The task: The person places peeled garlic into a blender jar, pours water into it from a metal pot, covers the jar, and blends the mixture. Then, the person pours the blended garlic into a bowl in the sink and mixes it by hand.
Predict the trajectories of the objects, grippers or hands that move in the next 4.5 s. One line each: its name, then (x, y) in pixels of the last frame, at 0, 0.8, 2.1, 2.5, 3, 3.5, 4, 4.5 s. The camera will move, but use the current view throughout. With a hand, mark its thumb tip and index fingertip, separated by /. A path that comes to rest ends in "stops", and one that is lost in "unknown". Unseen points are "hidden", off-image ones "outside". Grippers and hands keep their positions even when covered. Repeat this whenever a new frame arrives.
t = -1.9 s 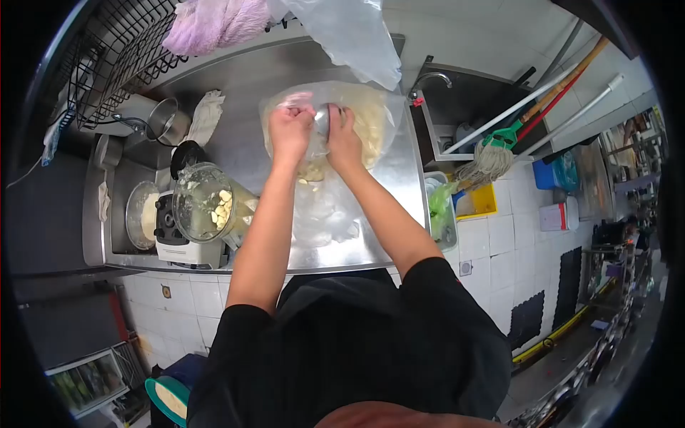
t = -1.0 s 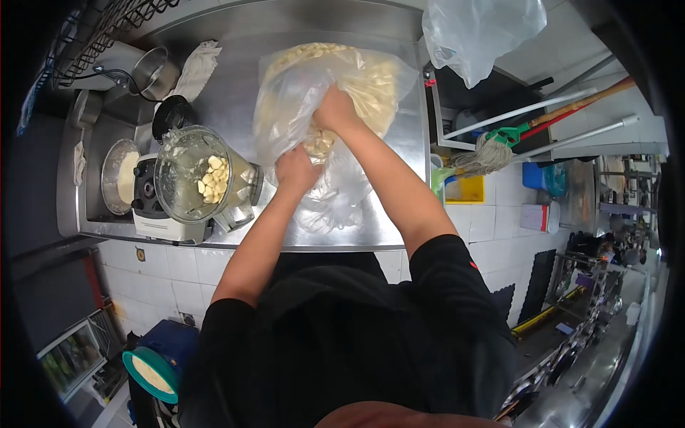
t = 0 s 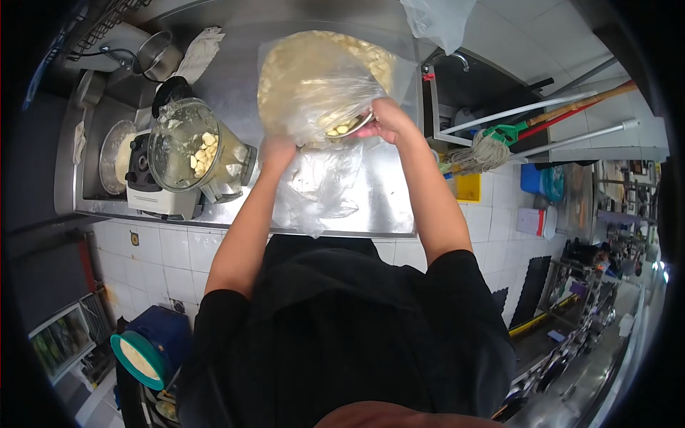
small steel bowl: (345, 114) (385, 157) (388, 193) (317, 124) (144, 130) (390, 148) (400, 187) (393, 183)
left hand: (289, 140)/(285, 134) (317, 161)/(311, 156) (369, 191)/(367, 173) (152, 153)/(144, 121) (120, 147)/(133, 126) (127, 143)/(135, 130) (184, 147)/(186, 143) (190, 147)/(188, 146)
right hand: (363, 110)/(355, 108) (403, 177)/(404, 159) (406, 214)/(406, 195) (362, 155)/(359, 105) (195, 121)/(171, 97) (398, 188)/(426, 171) (423, 209)/(429, 189) (422, 188)/(425, 171)

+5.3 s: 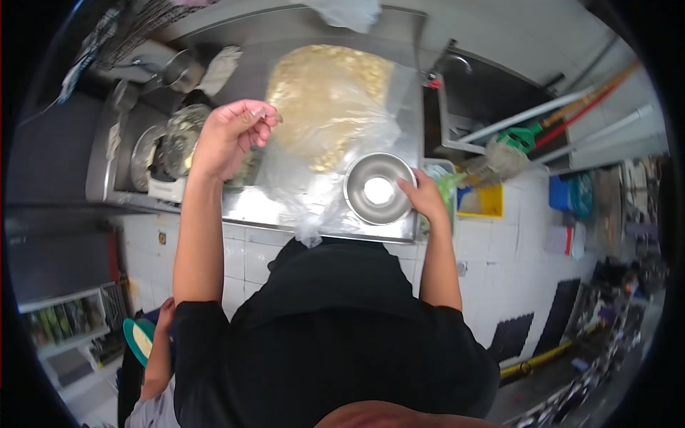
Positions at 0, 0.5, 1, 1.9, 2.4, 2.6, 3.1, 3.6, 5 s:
small steel bowl: (380, 188) (392, 195) (392, 195) (375, 192) (319, 119) (305, 125) (309, 121) (318, 122) (146, 116)
clear plastic bag of peeled garlic: (326, 116) (326, 116) (326, 116) (325, 114) (326, 109) (325, 107) (327, 104) (327, 103) (321, 101)
left hand: (260, 109)/(270, 111) (411, 165)/(413, 165) (317, 164)/(320, 162) (315, 147)/(317, 138) (309, 158)/(290, 139) (296, 162)/(287, 157) (290, 148)/(291, 133) (295, 145)/(295, 134) (141, 136)/(160, 120)
right hand: (401, 181)/(408, 172) (408, 176)/(417, 164) (454, 202)/(458, 203) (394, 201)/(403, 193) (338, 133)/(336, 104) (327, 139)/(323, 110) (338, 136)/(330, 107) (334, 138)/(349, 115) (189, 115)/(161, 88)

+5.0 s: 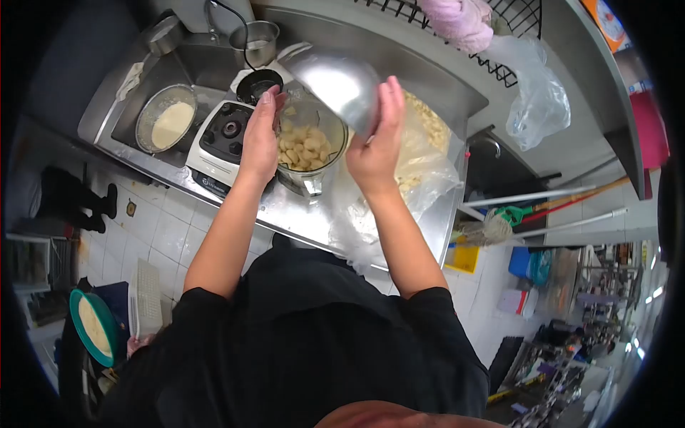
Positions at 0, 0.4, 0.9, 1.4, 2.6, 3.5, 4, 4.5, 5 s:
small steel bowl: (334, 88) (421, 205) (396, 218) stops
clear blender jar: (305, 139) (305, 139) (305, 139) (309, 142) (161, 111) (161, 67) (170, 82) (173, 91) (176, 80)
metal pot: (255, 44) (255, 44) (255, 44) (255, 44) (257, 40) (216, 44) (221, 37) (202, 36) (172, 28)
left hand: (262, 95)/(279, 90) (303, 148)/(296, 150) (208, 110)/(214, 111) (183, 100)/(184, 98) (232, 39)/(237, 49) (198, 42)/(205, 47) (203, 35)/(210, 43) (181, 39)/(192, 32) (156, 44)/(161, 20)
right hand: (370, 120)/(386, 81) (443, 224)/(448, 208) (442, 203)/(441, 203) (299, 191)/(301, 196) (113, 160)/(139, 165) (156, 78)/(147, 98) (168, 92)/(161, 104) (172, 96)/(168, 106) (172, 82)/(169, 92)

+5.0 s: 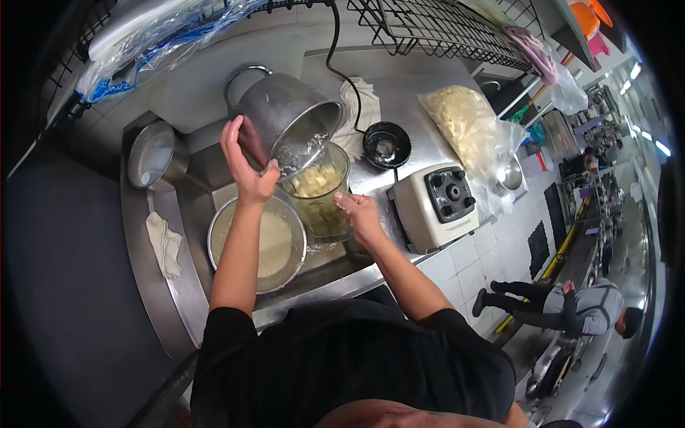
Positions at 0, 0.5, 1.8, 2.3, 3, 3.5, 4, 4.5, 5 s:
clear blender jar: (319, 190) (317, 178) (487, 164) (530, 172) (515, 166) (506, 165) (506, 164) (500, 185) (500, 185)
metal pot: (289, 123) (288, 97) (299, 111) (311, 107) stops
black blender lid: (385, 146) (385, 146) (385, 146) (385, 146) (385, 146) (388, 146) (384, 166) (578, 169) (555, 164)
left hand: (272, 161)/(241, 119) (276, 153)/(222, 107) (280, 117)/(277, 124) (278, 106)/(280, 115) (267, 121)/(278, 133) (378, 153)/(373, 160) (367, 183)/(362, 166) (559, 185)/(586, 162) (549, 191)/(559, 173)
right hand: (336, 195)/(340, 208) (341, 193)/(346, 207) (550, 218)/(535, 242) (575, 217)/(565, 229) (559, 202)/(550, 206) (548, 192)/(539, 201) (546, 188)/(535, 201) (594, 172)/(585, 137) (566, 197)/(569, 144)

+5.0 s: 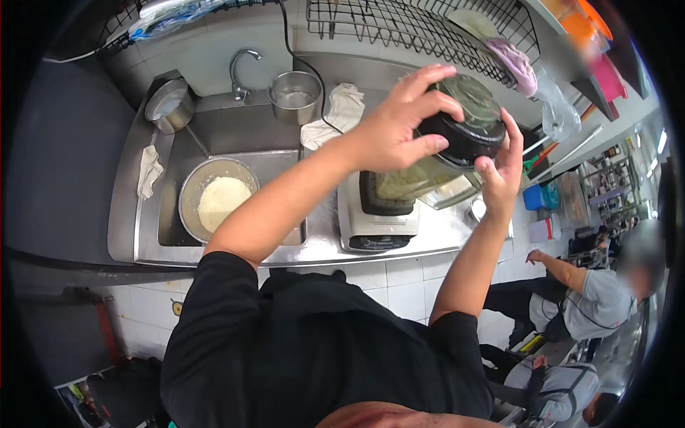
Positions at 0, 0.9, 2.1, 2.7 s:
black blender lid: (460, 118) (467, 122) (480, 138) (476, 133)
left hand: (444, 144)/(454, 118) (454, 128)/(484, 111) (476, 143)/(501, 110) (478, 116)/(494, 99)
right hand: (480, 161)/(501, 111) (470, 151)/(504, 122) (478, 167)/(513, 137) (478, 161)/(508, 140)

